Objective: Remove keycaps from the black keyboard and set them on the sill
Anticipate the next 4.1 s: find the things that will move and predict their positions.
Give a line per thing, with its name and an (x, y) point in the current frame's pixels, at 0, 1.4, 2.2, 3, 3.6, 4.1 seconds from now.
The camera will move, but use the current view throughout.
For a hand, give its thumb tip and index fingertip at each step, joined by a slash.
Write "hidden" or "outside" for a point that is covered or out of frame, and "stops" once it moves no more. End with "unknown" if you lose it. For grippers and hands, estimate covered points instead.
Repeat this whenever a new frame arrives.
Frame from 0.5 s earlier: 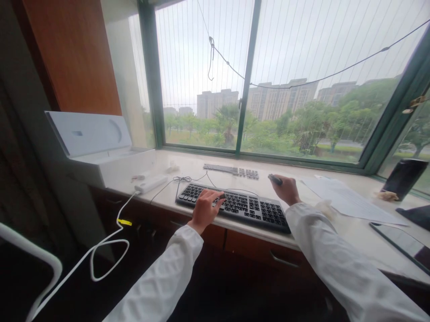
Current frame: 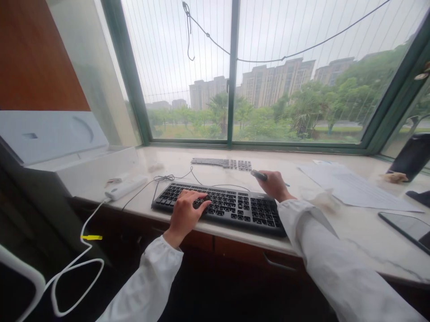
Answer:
left hand: (209, 202)/(208, 196) (211, 194)/(215, 192) (218, 165)/(219, 164) stops

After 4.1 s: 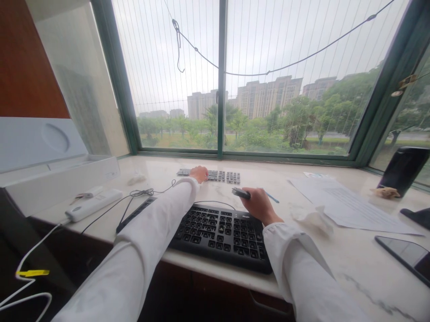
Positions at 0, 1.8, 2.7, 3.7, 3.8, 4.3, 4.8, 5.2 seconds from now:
dark gray keycap puller: (242, 193) (211, 203) (205, 200) (185, 215) (182, 217) (170, 237) (212, 250) (197, 227)
left hand: (207, 179)/(207, 176) (174, 237)/(181, 231) (173, 235)/(177, 234) (176, 237)/(178, 232) (175, 234)/(177, 230) (165, 224)/(167, 218) (167, 224)/(170, 217) (168, 226)/(171, 218)
right hand: (242, 193)/(242, 200) (197, 199)/(199, 214) (193, 194)/(192, 207) unknown

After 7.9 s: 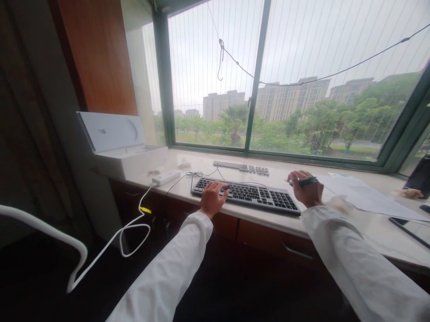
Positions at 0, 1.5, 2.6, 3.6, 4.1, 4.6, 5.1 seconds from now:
dark gray keycap puller: (307, 182) (284, 172) (280, 172) (281, 174) stops
left hand: (228, 190)/(228, 187) (231, 190)/(231, 189) (234, 188)/(233, 186) (237, 170)/(238, 168) (237, 169)/(237, 168) (237, 168)/(238, 165) (257, 173)/(257, 172)
right hand: (291, 174)/(290, 182) (275, 169)/(279, 178) (272, 170)/(279, 180) (274, 170)/(279, 179) stops

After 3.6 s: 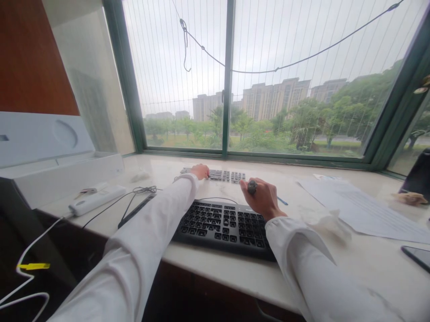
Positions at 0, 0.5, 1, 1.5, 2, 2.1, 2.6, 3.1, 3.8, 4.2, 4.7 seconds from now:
dark gray keycap puller: (251, 187) (250, 187) (251, 187) (255, 186) (273, 185) (278, 188) (280, 193) (278, 195) (274, 196) stops
left hand: (207, 179)/(208, 177) (207, 178)/(208, 176) (206, 177)/(207, 173) (219, 187)/(221, 186) (165, 229)/(169, 219) (168, 232)/(169, 223) (168, 227)/(170, 225) stops
right hand: (241, 182)/(250, 194) (241, 182)/(250, 194) (242, 183)/(250, 194) (246, 181)/(252, 193) (259, 178)/(256, 196) (265, 179)/(260, 194) (263, 183)/(263, 193) (258, 186)/(261, 191) (254, 187)/(256, 190) (253, 188)/(255, 192) (253, 188)/(254, 193)

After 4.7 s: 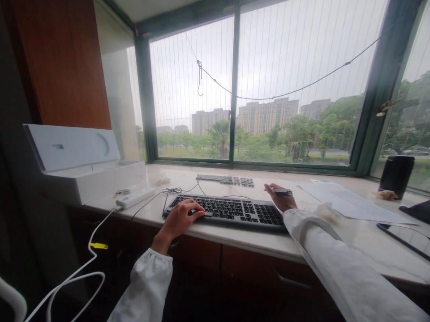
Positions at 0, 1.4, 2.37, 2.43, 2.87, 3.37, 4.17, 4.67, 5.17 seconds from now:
dark gray keycap puller: (282, 191) (279, 191) (290, 180) (294, 180) (291, 181) (284, 182) stops
right hand: (265, 185)/(265, 191) (262, 189)/(267, 189) (276, 179)/(274, 188) (279, 178)/(276, 186) (277, 178)/(274, 186) (273, 180)/(273, 186) (273, 181)/(273, 184) (271, 182)/(274, 186) (270, 180)/(273, 188)

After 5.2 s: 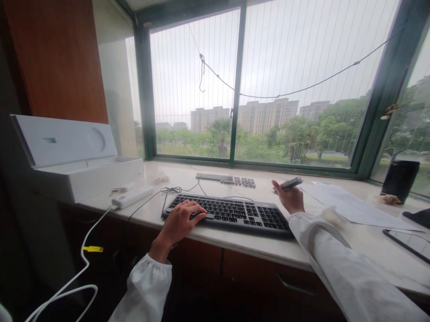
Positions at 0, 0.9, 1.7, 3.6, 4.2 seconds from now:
dark gray keycap puller: (291, 183) (253, 178) (230, 170) (185, 249) (205, 206)
left hand: (205, 214)/(206, 214) (207, 217)/(209, 214) (257, 258)/(248, 247) outside/(329, 320) (247, 274)/(240, 241)
right hand: (273, 181)/(276, 190) (241, 172)/(245, 188) (221, 170)/(224, 185) (202, 229)/(201, 239) (210, 201)/(213, 207)

